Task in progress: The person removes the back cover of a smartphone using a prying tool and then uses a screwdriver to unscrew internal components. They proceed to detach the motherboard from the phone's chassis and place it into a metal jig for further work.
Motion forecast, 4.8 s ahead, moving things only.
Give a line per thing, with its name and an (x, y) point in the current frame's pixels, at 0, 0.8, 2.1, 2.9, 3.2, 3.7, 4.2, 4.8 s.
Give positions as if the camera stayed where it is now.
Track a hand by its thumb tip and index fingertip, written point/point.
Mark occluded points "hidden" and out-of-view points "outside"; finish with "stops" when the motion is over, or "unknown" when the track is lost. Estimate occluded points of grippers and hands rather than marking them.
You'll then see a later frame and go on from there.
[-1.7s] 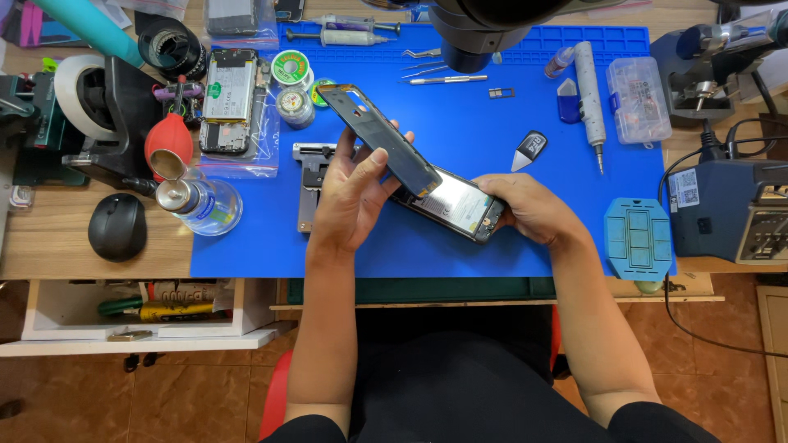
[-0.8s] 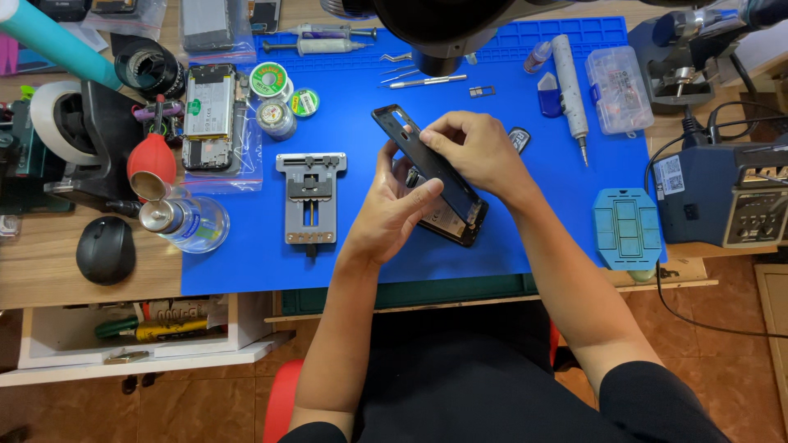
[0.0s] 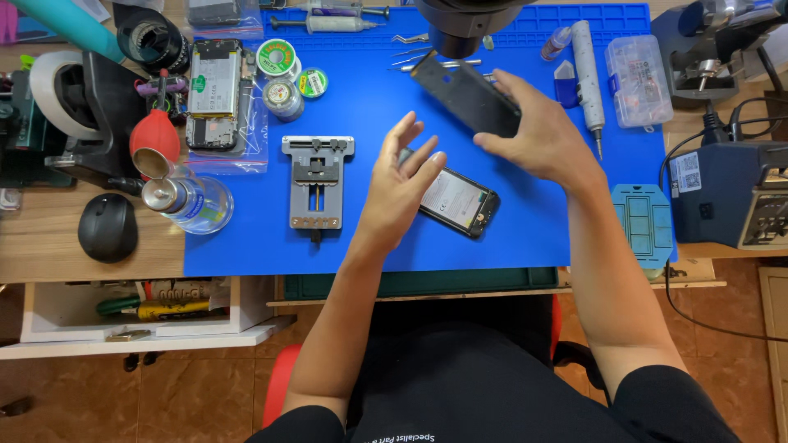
black phone back cover: (468, 96) (460, 77) (411, 108) (398, 92) stops
opened smartphone body: (451, 198) (451, 198) (438, 188) (423, 170) (418, 171) (404, 181) (399, 183) (400, 187)
gray metal jig: (316, 183) (299, 175) (287, 182) stops
gray electric screwdriver: (589, 80) (589, 80) (589, 80) (589, 80) (590, 66) (567, 80) (498, 92) (496, 101)
small black speaker cover plate: (485, 214) (485, 214) (477, 204) (472, 177) (464, 174) (453, 187) stops
left hand: (441, 156)/(414, 113) (320, 203)/(281, 162) (445, 217)/(439, 163) (445, 205)/(415, 146) (434, 206)/(424, 149) (447, 214)/(444, 154) (445, 217)/(440, 161) (456, 173)/(448, 163)
right hand: (477, 139)/(496, 70) (449, 164)/(454, 111) (431, 139)/(430, 84) (561, 76)/(566, 66) (579, 82)/(602, 78) (520, 105)/(523, 83) (464, 117)/(465, 107) (463, 127)/(462, 119)

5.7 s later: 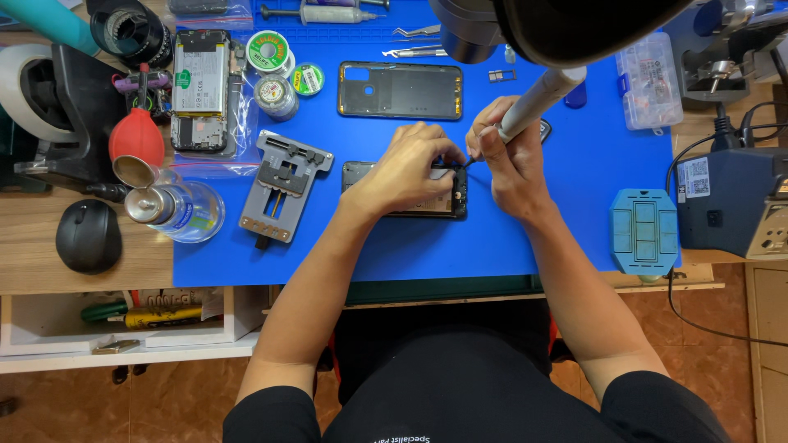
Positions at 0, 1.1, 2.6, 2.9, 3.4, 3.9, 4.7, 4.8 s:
gray electric screwdriver: (529, 108) (617, 110) (547, 155) (543, 146) (522, 157) (521, 130) (582, 114) (597, 106)
left hand: (454, 178)/(459, 162) (452, 153)/(453, 168) (446, 198)/(444, 167) (452, 221)/(447, 163) (455, 190)/(450, 161) (453, 192)/(451, 162) (457, 165)/(450, 164) (444, 142)/(442, 146)
right hand: (490, 131)/(487, 121) (573, 95)/(568, 90) (467, 152)/(476, 126) (463, 145)/(473, 125) (468, 139)/(478, 120) (471, 136)/(481, 116) (561, 92)/(554, 91) (553, 92)/(557, 81)

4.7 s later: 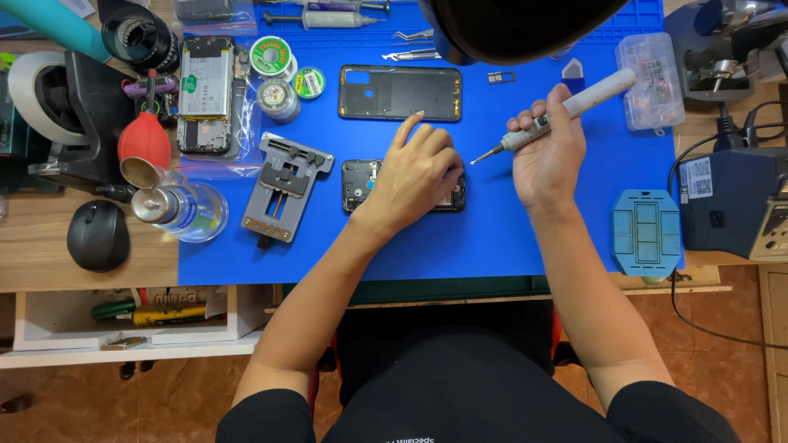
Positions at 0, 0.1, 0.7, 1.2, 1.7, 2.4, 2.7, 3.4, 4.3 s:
gray electric screwdriver: (563, 113) (571, 105) (525, 131) (510, 133) (517, 123) (531, 119) (561, 105) (586, 122) (558, 135)
left hand: (458, 166)/(451, 165) (445, 143)/(442, 148) (417, 111)/(423, 109) (418, 104)/(418, 98) (442, 152)/(449, 148) (448, 165)/(450, 163) (455, 177)/(462, 168) (461, 182)/(462, 171) (414, 98)/(412, 101)
right hand: (561, 93)/(554, 92) (553, 93)/(557, 82) (476, 149)/(487, 132) (466, 151)/(478, 138) (476, 141)/(482, 126) (485, 135)/(492, 121) (530, 102)/(543, 87) (558, 115)/(570, 101) (518, 150)/(520, 131)

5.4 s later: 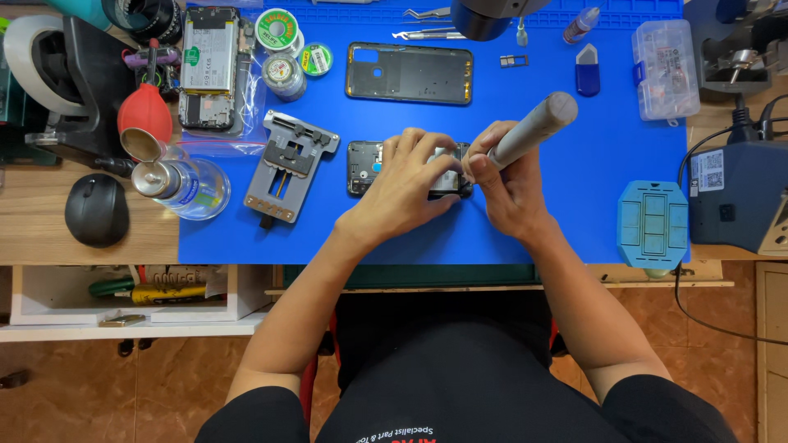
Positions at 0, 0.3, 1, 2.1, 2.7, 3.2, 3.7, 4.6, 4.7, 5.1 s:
gray electric screwdriver: (524, 137) (530, 132) (580, 116) (541, 145) (537, 135) (552, 130) (576, 115) (573, 84) (573, 82) (583, 97)
left hand: (449, 199)/(451, 172) (453, 197)/(453, 178) (462, 185)/(457, 181) (458, 167)/(463, 164) (453, 186)/(462, 179) (454, 189)/(463, 180) (464, 194)/(465, 181) (466, 181)/(459, 193) (469, 178)/(459, 192) (421, 77)/(420, 81)
right hand: (478, 154)/(480, 146) (483, 150)/(484, 144) (557, 116)/(553, 103) (487, 164)/(494, 148) (491, 156)/(493, 145) (503, 150)/(506, 138) (551, 115)/(551, 104) (560, 94)/(581, 71) (564, 93)/(583, 69) (503, 142)/(496, 125)

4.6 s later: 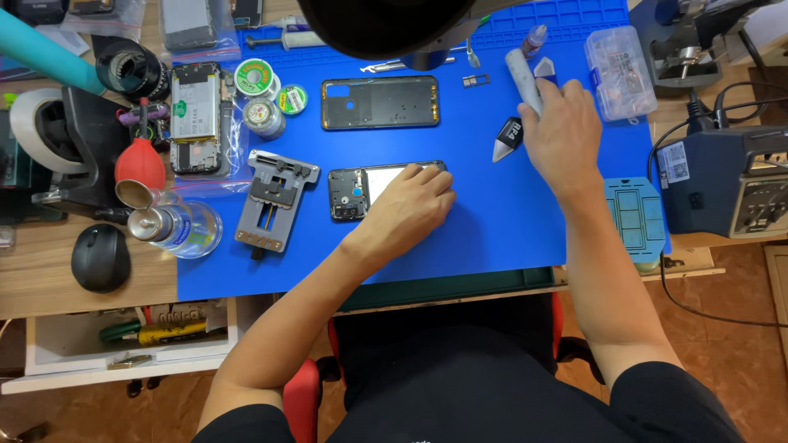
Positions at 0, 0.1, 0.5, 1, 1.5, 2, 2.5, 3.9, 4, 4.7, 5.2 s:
gray electric screwdriver: (532, 96) (532, 94) (536, 108) (536, 108) (540, 89) (487, 117) (470, 132) (510, 113) (522, 109) (572, 107) (590, 119)
left hand: (443, 196)/(437, 208) (446, 193)/(437, 208) (389, 106)/(387, 109) (419, 138)/(411, 122) (429, 220)/(419, 168) (429, 215)/(420, 169) (430, 214)/(422, 168) (443, 211)/(435, 172) (438, 200)/(435, 176) (421, 164)/(420, 166) (395, 89)/(387, 87)
right hand: (523, 106)/(540, 83) (527, 105)/(542, 81) (471, 157)/(463, 142) (479, 146)/(474, 133) (537, 108)/(552, 86) (450, 149)/(454, 124) (440, 159)/(440, 143) (488, 123)/(486, 108) (515, 106)/(509, 96) (560, 117)/(589, 90) (462, 177)/(453, 168)

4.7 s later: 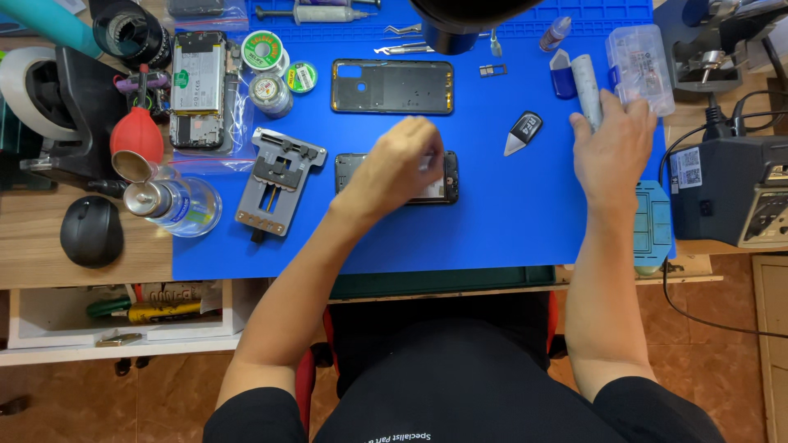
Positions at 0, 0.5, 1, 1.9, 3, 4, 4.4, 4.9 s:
gray electric screwdriver: (591, 105) (610, 118) stops
small black speaker cover plate: (452, 178) (452, 178) (452, 176) hidden (405, 83) stops
left hand: (433, 153)/(432, 155) (411, 73)/(403, 70) (456, 202)/(457, 150) (425, 117)/(426, 115) (450, 174)/(448, 173) (445, 160)/(446, 161) stops
right hand: (576, 114)/(609, 89) (475, 170)/(466, 159) (478, 145)/(474, 134) (475, 147)/(468, 144) (476, 144)/(475, 141) (467, 148)/(464, 147) stops

